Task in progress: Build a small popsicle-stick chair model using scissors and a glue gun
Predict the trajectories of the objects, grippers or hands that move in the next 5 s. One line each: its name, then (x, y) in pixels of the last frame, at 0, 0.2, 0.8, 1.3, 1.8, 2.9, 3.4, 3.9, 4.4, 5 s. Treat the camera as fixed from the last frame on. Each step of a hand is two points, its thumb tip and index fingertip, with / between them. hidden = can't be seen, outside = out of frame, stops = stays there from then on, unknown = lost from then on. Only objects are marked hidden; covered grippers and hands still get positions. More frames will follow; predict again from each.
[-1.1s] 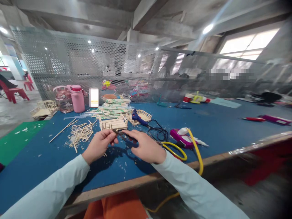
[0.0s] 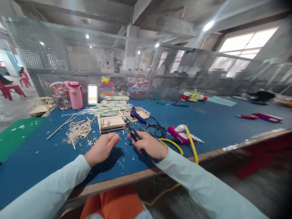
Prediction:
short wooden stick: (111, 130) (111, 130) (117, 132) (108, 124) (105, 118) (108, 118) (106, 119) stops
left hand: (121, 134)/(114, 144) (114, 130)/(113, 136) (123, 136)/(122, 139) (107, 123)/(108, 127) (104, 126)/(104, 109) (106, 124)/(104, 108) (107, 123)/(104, 107) (107, 122)/(103, 107) (104, 125)/(105, 109) (105, 125)/(105, 109)
right hand: (137, 146)/(127, 140) (136, 143)/(137, 134) (127, 135)/(123, 124) (108, 120)/(108, 122) (106, 119)/(105, 120) (111, 119)/(107, 116) (105, 119)/(105, 119) (105, 119)/(104, 119) (106, 119)/(104, 119) (110, 119)/(104, 119)

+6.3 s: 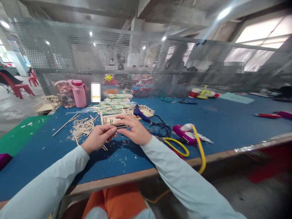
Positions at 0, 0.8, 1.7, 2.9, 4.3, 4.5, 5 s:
red and yellow-handled scissors: hidden (178, 147) (131, 137) (161, 147) hidden hidden hidden
short wooden stick: (116, 128) (116, 129) (116, 132) (116, 129) (107, 116) (107, 117) (110, 117)
left hand: (117, 128)/(116, 136) (119, 127)/(118, 133) (119, 132)/(117, 140) (120, 130)/(119, 130) (109, 123)/(108, 105) (110, 122)/(107, 104) (109, 121)/(107, 107)
right hand: (118, 130)/(115, 125) (174, 149)/(168, 137) (130, 142)/(124, 134) (163, 149)/(158, 146) (108, 117)/(107, 118) (109, 117)/(107, 116) (111, 119)/(108, 116)

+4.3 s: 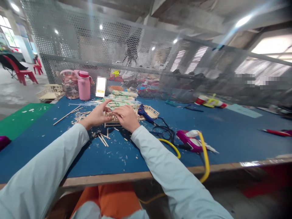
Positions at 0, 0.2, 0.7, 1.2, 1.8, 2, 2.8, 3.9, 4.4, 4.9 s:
red and yellow-handled scissors: hidden hidden hidden hidden hidden hidden hidden (158, 144) (174, 145) (134, 117)
short wooden stick: (111, 112) (111, 112) (113, 113) (110, 112) (116, 111) (114, 113) (119, 114) (123, 125) (121, 123) (118, 120)
left hand: (112, 119)/(112, 101) (113, 118)/(112, 100) (112, 117)/(111, 102) (107, 117)/(111, 101) (110, 118)/(111, 100) (110, 118)/(112, 100) (119, 115)/(121, 117) (126, 124)/(123, 130) (125, 122)/(122, 127) unknown
right hand: (112, 113)/(110, 114) (113, 113)/(111, 112) (115, 115)/(111, 112) (110, 113)/(109, 113) (117, 113)/(111, 109) (116, 114)/(111, 113) (117, 115)/(117, 115) (160, 144)/(161, 144) (186, 153)/(170, 138) (126, 127)/(126, 114)

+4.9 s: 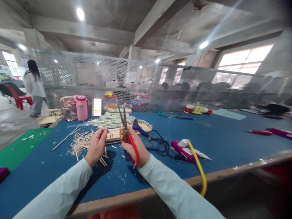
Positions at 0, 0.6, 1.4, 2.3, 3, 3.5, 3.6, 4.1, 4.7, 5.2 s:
red and yellow-handled scissors: (127, 134) (125, 135) (125, 136) (121, 143) (122, 142) (139, 139) (149, 145) (151, 148) (153, 152) (153, 152)
short wooden stick: (113, 137) (109, 134) (111, 134) (110, 137) (112, 135) (99, 122) (96, 120) (101, 124) (105, 128) (106, 130)
right hand: (121, 144)/(120, 132) (120, 140)/(117, 132) (118, 140)/(117, 132) (112, 151)/(113, 138) (120, 145)/(115, 139) (133, 142)/(135, 133) (146, 152)/(146, 142) (141, 139)/(136, 138) (108, 132)/(107, 125) (107, 131)/(106, 131)

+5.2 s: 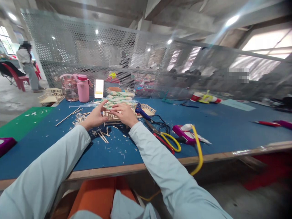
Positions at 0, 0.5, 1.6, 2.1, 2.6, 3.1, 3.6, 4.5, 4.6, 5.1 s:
red and yellow-handled scissors: (157, 134) (157, 134) (157, 134) (158, 134) (159, 135) (129, 129) stops
short wooden stick: (109, 111) (110, 111) (108, 111) (115, 115) (117, 118) (117, 117) (120, 120) (118, 122) stops
left hand: (108, 118)/(109, 101) (112, 116)/(111, 102) (108, 113)/(108, 100) (117, 116)/(118, 119) (120, 118)/(121, 120) (121, 117)/(122, 120) (122, 120)/(122, 123) (119, 122)/(121, 123) stops
right hand: (110, 112)/(108, 112) (111, 111)/(109, 105) (113, 111)/(113, 111) (143, 124)/(143, 119) (163, 140)/(159, 128) (123, 131)/(124, 129) (121, 135)/(122, 128) (120, 138)/(124, 124) stops

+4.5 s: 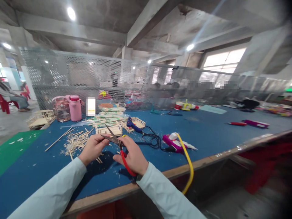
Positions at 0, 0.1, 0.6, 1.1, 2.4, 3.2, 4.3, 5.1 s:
red and yellow-handled scissors: (120, 144) (121, 144) (120, 143) (120, 144) (120, 144) (120, 144) (126, 142) (159, 162)
short wooden stick: (110, 139) (110, 139) (110, 139) (110, 140) (111, 141) (110, 140) (111, 134) (103, 131)
left hand: (111, 139)/(113, 139) (111, 139)/(113, 140) (111, 140)/(114, 140) (111, 140)/(115, 141) (110, 139)/(112, 144) (111, 140)/(114, 142) (112, 134)/(113, 136) (105, 132)/(104, 132)
right hand: (112, 156)/(116, 140) (112, 156)/(115, 140) (111, 156)/(115, 139) (111, 157)/(115, 139) (110, 157)/(115, 139) (110, 158)/(115, 139) (118, 143)/(120, 137) (160, 163)/(159, 164)

